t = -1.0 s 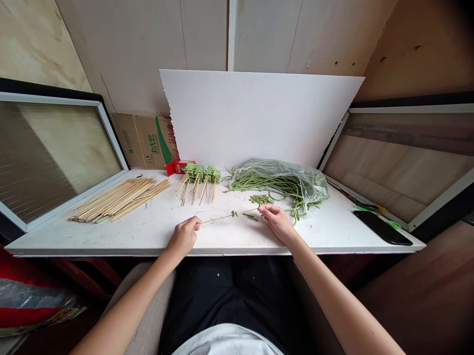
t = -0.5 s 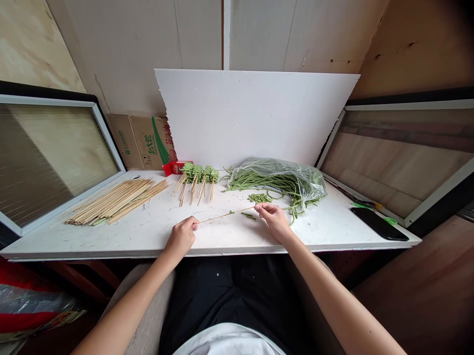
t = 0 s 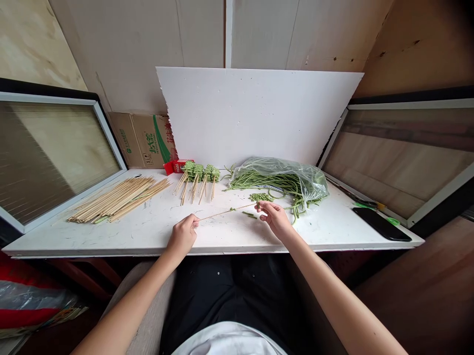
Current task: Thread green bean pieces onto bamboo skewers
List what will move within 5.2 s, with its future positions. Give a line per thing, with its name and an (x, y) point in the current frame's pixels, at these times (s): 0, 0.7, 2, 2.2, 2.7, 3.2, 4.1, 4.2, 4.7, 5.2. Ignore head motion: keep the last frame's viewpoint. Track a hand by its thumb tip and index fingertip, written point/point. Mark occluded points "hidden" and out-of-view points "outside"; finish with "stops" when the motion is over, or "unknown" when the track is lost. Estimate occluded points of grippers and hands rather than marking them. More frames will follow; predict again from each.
short green bean piece: (258, 205) (256, 206) (246, 207) (245, 206) (240, 211) (238, 213) stops
right hand: (262, 203)/(258, 205) (257, 204)/(255, 206) (247, 209)/(246, 211) (247, 210)/(247, 209) (240, 216)/(242, 215) (237, 218)/(240, 216) stops

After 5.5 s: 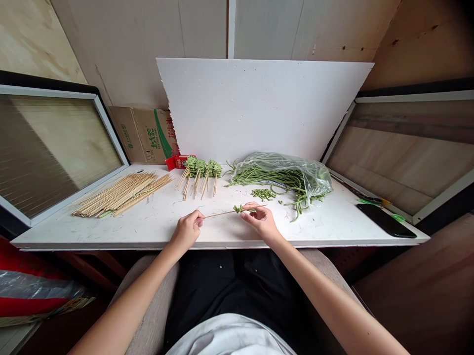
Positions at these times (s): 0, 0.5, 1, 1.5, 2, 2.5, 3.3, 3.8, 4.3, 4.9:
short green bean piece: hidden (250, 209) (251, 209) (262, 200) stops
right hand: (242, 214)/(243, 210) (261, 205)/(254, 201) (251, 209)/(250, 210) (264, 198)/(260, 199) (265, 198)/(260, 199) (264, 199)/(260, 201) (262, 201)/(261, 205) (263, 199)/(259, 201) stops

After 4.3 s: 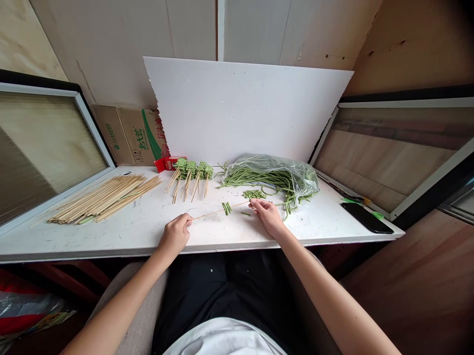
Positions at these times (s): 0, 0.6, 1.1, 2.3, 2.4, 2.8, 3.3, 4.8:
short green bean piece: (250, 201) (250, 202) (251, 203) (249, 203) (249, 203) (248, 202) (248, 203) (236, 208)
right hand: (253, 201)/(249, 204) (252, 201)/(248, 203) (251, 203)/(251, 204) (250, 201)/(247, 203) (250, 201)/(247, 203) (249, 202)/(246, 206) (249, 203)/(246, 206) (238, 208)/(237, 211)

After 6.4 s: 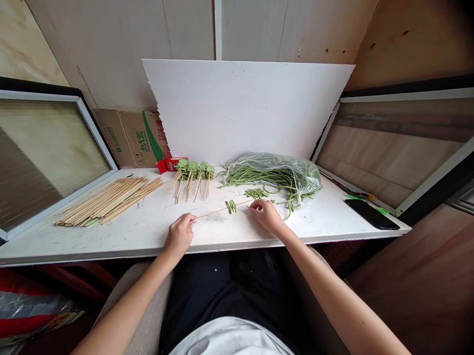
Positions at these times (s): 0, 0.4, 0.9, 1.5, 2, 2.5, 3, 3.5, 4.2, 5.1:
right hand: (251, 208)/(250, 208) (256, 199)/(253, 200) (256, 199)/(256, 203) (256, 200)/(255, 202) (256, 200)/(255, 203) (256, 200)/(254, 204) (255, 200)/(253, 205) (255, 199)/(252, 202) (254, 199)/(253, 202) (250, 202)/(249, 209)

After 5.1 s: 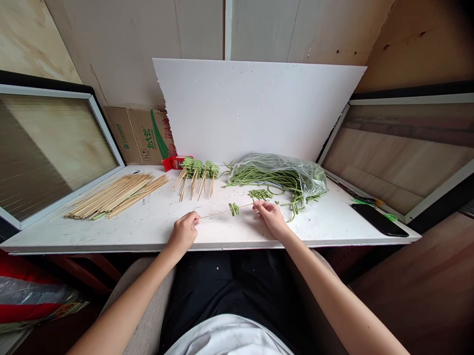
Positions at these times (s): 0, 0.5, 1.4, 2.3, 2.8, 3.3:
bamboo skewer with green bean pieces: (227, 211) (227, 212) (228, 209) (225, 203) (225, 202) (220, 201)
short green bean piece: (235, 209) (236, 210) (236, 206) (232, 198) (232, 199) (227, 198)
short green bean piece: (238, 208) (239, 209) (238, 205) (234, 197) (234, 198) (230, 197)
short green bean piece: (254, 202) (251, 206) (236, 221) (265, 195) (269, 186) hidden
left hand: (190, 225)/(199, 223) (191, 225)/(199, 224) (192, 222)/(200, 221) (193, 219)/(199, 218) (194, 219)/(199, 218) (192, 215)/(196, 216)
right hand: (255, 202)/(253, 209) (251, 206)/(250, 211) (244, 210)/(242, 212) (263, 195)/(263, 198) (272, 186)/(268, 188) (266, 224)/(255, 222)

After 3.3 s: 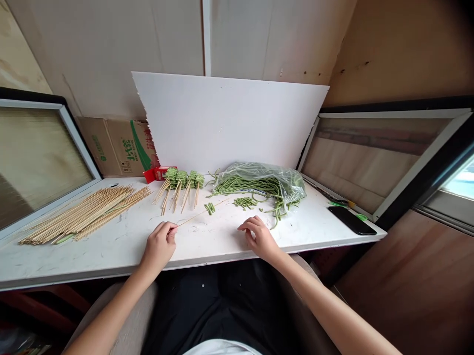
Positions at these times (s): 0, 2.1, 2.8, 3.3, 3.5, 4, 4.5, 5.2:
bamboo skewer with green bean pieces: (204, 212) (159, 222) (153, 223) (144, 224) (141, 224) (108, 231) stops
short green bean piece: (211, 208) (172, 223) (171, 223) (170, 222) (170, 220) (166, 219) stops
short green bean piece: (213, 207) (175, 222) (174, 222) (173, 222) (172, 220) (168, 219) stops
long whole green bean: hidden hidden (263, 187) (251, 179) (243, 171) (216, 166) (186, 201) (191, 223)
left hand: (174, 229)/(178, 229) (135, 231)/(135, 233) (133, 232)/(135, 233) (134, 231)/(136, 233) (134, 231)/(136, 232) (126, 222)/(126, 217) (176, 214)/(180, 204) (206, 231)/(209, 231)

